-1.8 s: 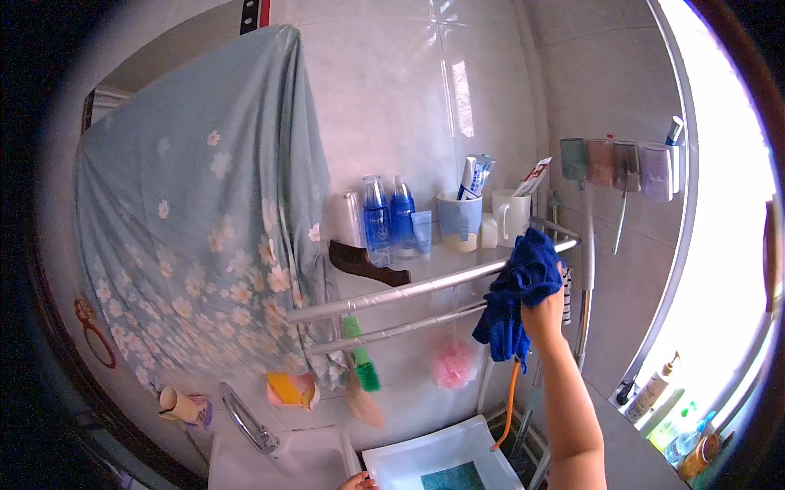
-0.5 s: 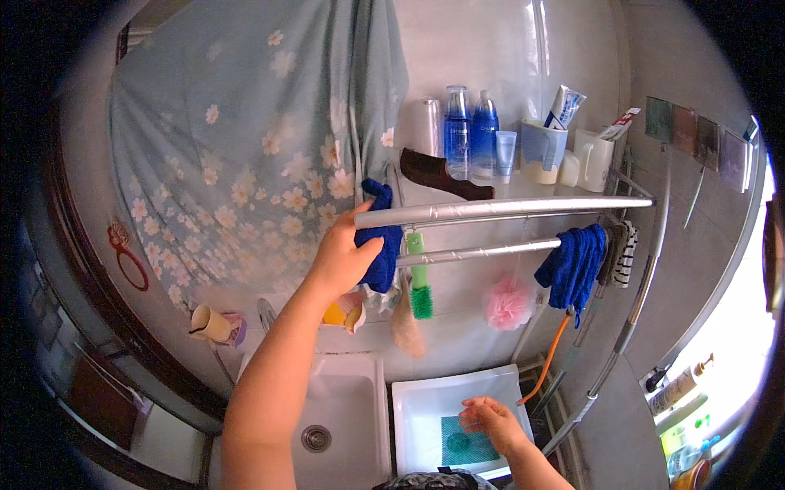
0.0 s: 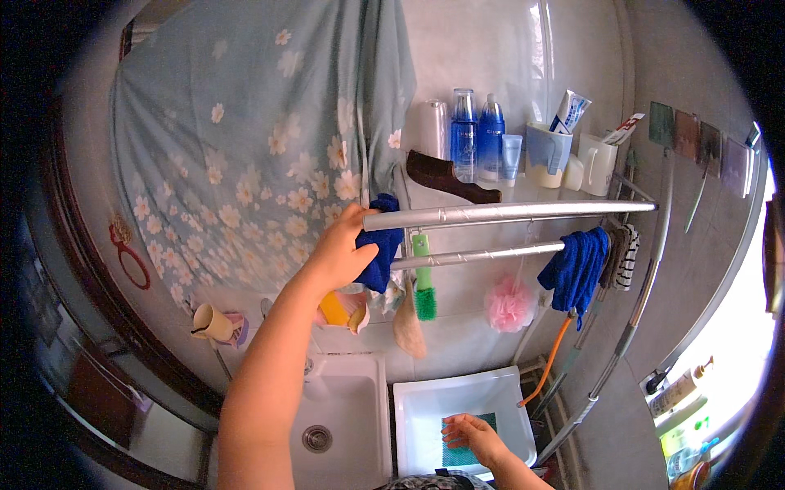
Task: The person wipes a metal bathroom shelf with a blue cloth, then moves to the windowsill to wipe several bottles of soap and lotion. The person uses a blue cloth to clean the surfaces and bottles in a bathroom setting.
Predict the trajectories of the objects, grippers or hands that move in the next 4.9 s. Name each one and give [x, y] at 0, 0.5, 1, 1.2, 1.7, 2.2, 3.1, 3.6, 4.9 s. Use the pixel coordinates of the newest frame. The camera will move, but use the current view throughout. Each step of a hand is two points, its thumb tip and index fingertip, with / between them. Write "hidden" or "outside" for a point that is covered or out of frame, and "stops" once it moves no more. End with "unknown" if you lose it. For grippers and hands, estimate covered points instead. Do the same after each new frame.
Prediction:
dark blue cleaning cloth: [381, 245] [359, 235] [384, 244] [381, 242] [388, 245] [382, 283] [459, 312] [452, 283] [423, 303]
left hand: [372, 245]/[380, 216] [353, 224]/[346, 203] [381, 234]/[381, 204] [376, 243]/[384, 215] [383, 252]/[387, 223] [373, 280]/[368, 249] [447, 326]/[441, 295] [456, 268]/[463, 264] [426, 310]/[427, 293]
right hand: [456, 417]/[444, 422] [464, 413]/[452, 418] [458, 416]/[446, 422] [457, 419]/[445, 425] [443, 423]/[431, 429] [455, 407]/[446, 404] [486, 286]/[481, 270] [446, 240]/[466, 217] [429, 279]/[439, 247]

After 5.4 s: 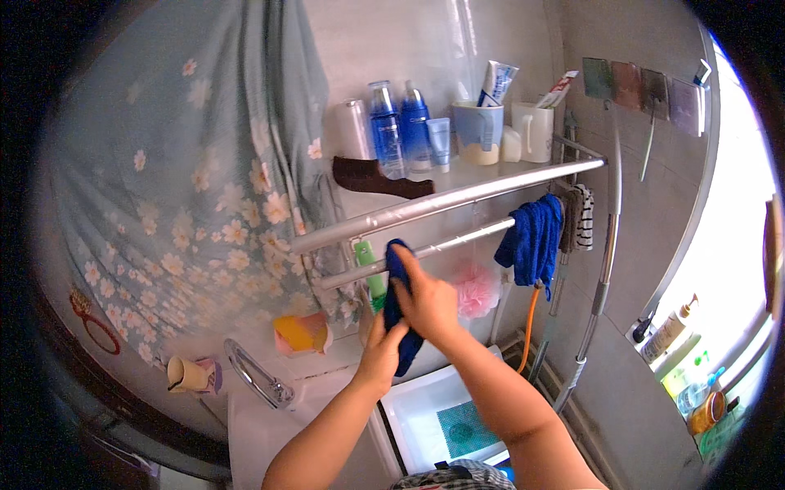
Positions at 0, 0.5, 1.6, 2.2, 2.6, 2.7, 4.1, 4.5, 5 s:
dark blue cleaning cloth: [399, 309] [508, 261] [377, 324] [493, 268] [444, 293] [427, 301] [318, 288] [327, 278] [291, 228]
left hand: [403, 319]/[397, 299] [508, 281]/[501, 266] [382, 339]/[381, 324] [490, 287]/[484, 271] [439, 313]/[433, 295] [424, 321]/[418, 303] [308, 285]/[297, 269] [331, 252]/[344, 229] [277, 227]/[272, 205]
right hand: [396, 284]/[400, 246] [514, 237]/[526, 207] [373, 293]/[370, 255] [499, 239]/[511, 209] [451, 261]/[465, 223] [435, 269]/[448, 229] [418, 351]/[417, 320] [446, 386]/[440, 379] [446, 396]/[440, 391]

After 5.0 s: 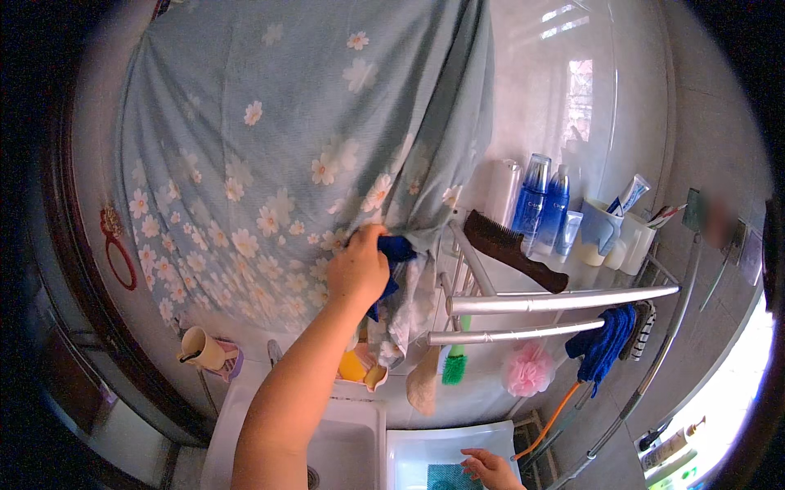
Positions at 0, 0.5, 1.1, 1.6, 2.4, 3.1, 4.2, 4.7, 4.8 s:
dark blue cleaning cloth: [392, 260] [440, 256] [431, 272] [424, 289] [418, 319] [413, 336] [409, 339] [409, 349] [405, 351]
left hand: [378, 253]/[379, 228] [447, 231]/[429, 216] [430, 254]/[436, 234] [430, 261]/[444, 246] [430, 291]/[437, 275] [428, 297]/[430, 288] [427, 314]/[437, 296] [436, 321]/[458, 314] [435, 320]/[458, 316]
right hand: [469, 459]/[462, 453] [465, 465]/[459, 458] [468, 473]/[464, 466] [460, 472]/[457, 466] [464, 481]/[463, 475] [463, 482]/[460, 477] [467, 488]/[464, 484] [453, 483]/[452, 478] [451, 484]/[450, 479]

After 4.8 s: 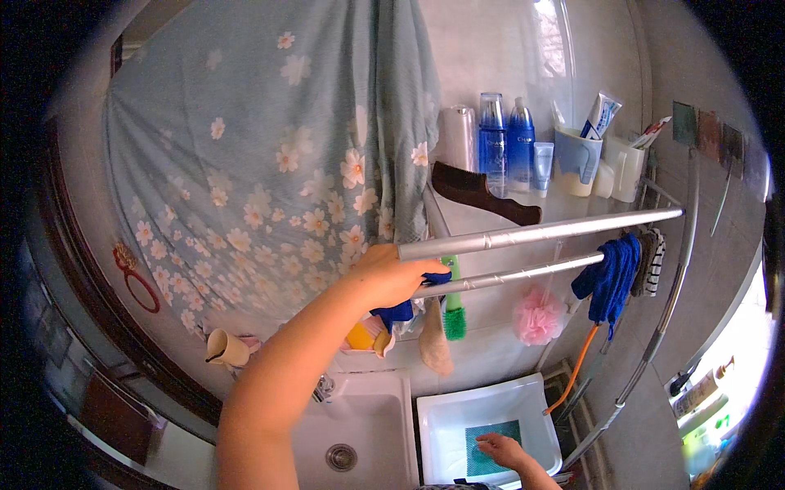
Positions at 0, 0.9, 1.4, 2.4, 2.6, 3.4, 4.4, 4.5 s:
dark blue cleaning cloth: [397, 311] [426, 301] [508, 393] [474, 268] [472, 280] [472, 305] [513, 253] [534, 251]
left hand: [422, 276]/[445, 269] [483, 300]/[493, 285] [509, 377]/[512, 356] [441, 280]/[441, 272] [439, 281]/[440, 274] stops
right hand: [479, 445]/[478, 440] [481, 447]/[479, 441] [495, 423]/[510, 377] [483, 273]/[477, 255] [480, 291]/[468, 276] [475, 306]/[464, 294] [516, 249]/[523, 227] [536, 246]/[548, 230]

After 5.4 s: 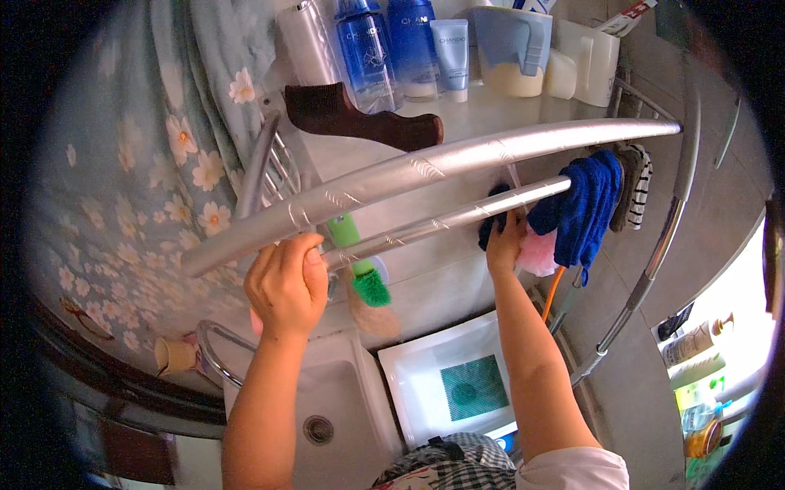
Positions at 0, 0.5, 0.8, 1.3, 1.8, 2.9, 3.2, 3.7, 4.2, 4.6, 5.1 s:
dark blue cleaning cloth: [493, 223] [409, 263] [382, 283] [464, 271] [386, 311] [475, 371] [515, 314] [507, 178] [358, 236] [519, 191] [559, 179]
right hand: [493, 221]/[509, 197] [408, 284]/[418, 255] [381, 294]/[374, 282] [464, 273]/[474, 266] [395, 309]/[388, 296] [479, 353]/[479, 348] [557, 274]/[552, 264] [495, 202]/[503, 163] [370, 270]/[343, 227] [522, 212]/[521, 165] [563, 199]/[568, 152]

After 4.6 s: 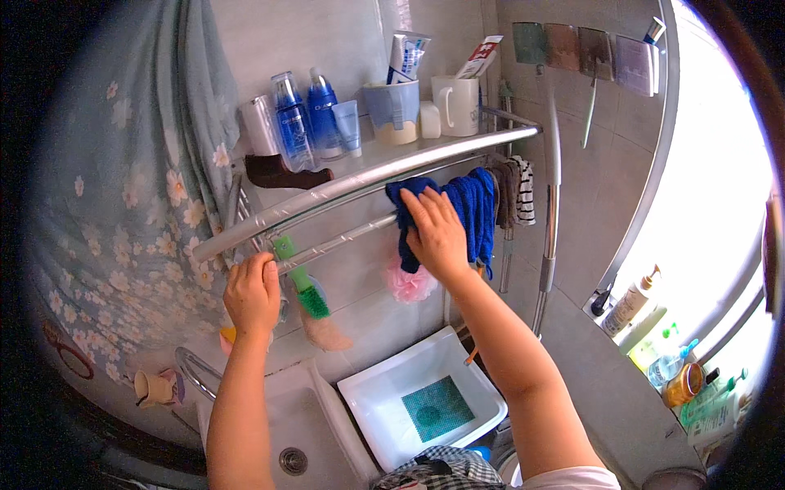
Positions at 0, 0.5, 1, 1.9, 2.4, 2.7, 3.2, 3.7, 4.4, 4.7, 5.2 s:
dark blue cleaning cloth: [410, 211] [445, 198] [303, 244] [432, 226] [490, 233] [488, 204] [459, 189] [520, 171] [449, 190] [512, 179] [512, 157]
right hand: [417, 227]/[406, 191] [453, 212]/[447, 176] [314, 279]/[296, 247] [449, 214]/[455, 192] [522, 195]/[514, 191] [461, 202]/[469, 186] [438, 181]/[444, 148] [487, 160]/[498, 138] [431, 192]/[435, 157] [489, 162]/[494, 137] [494, 153]/[500, 129]

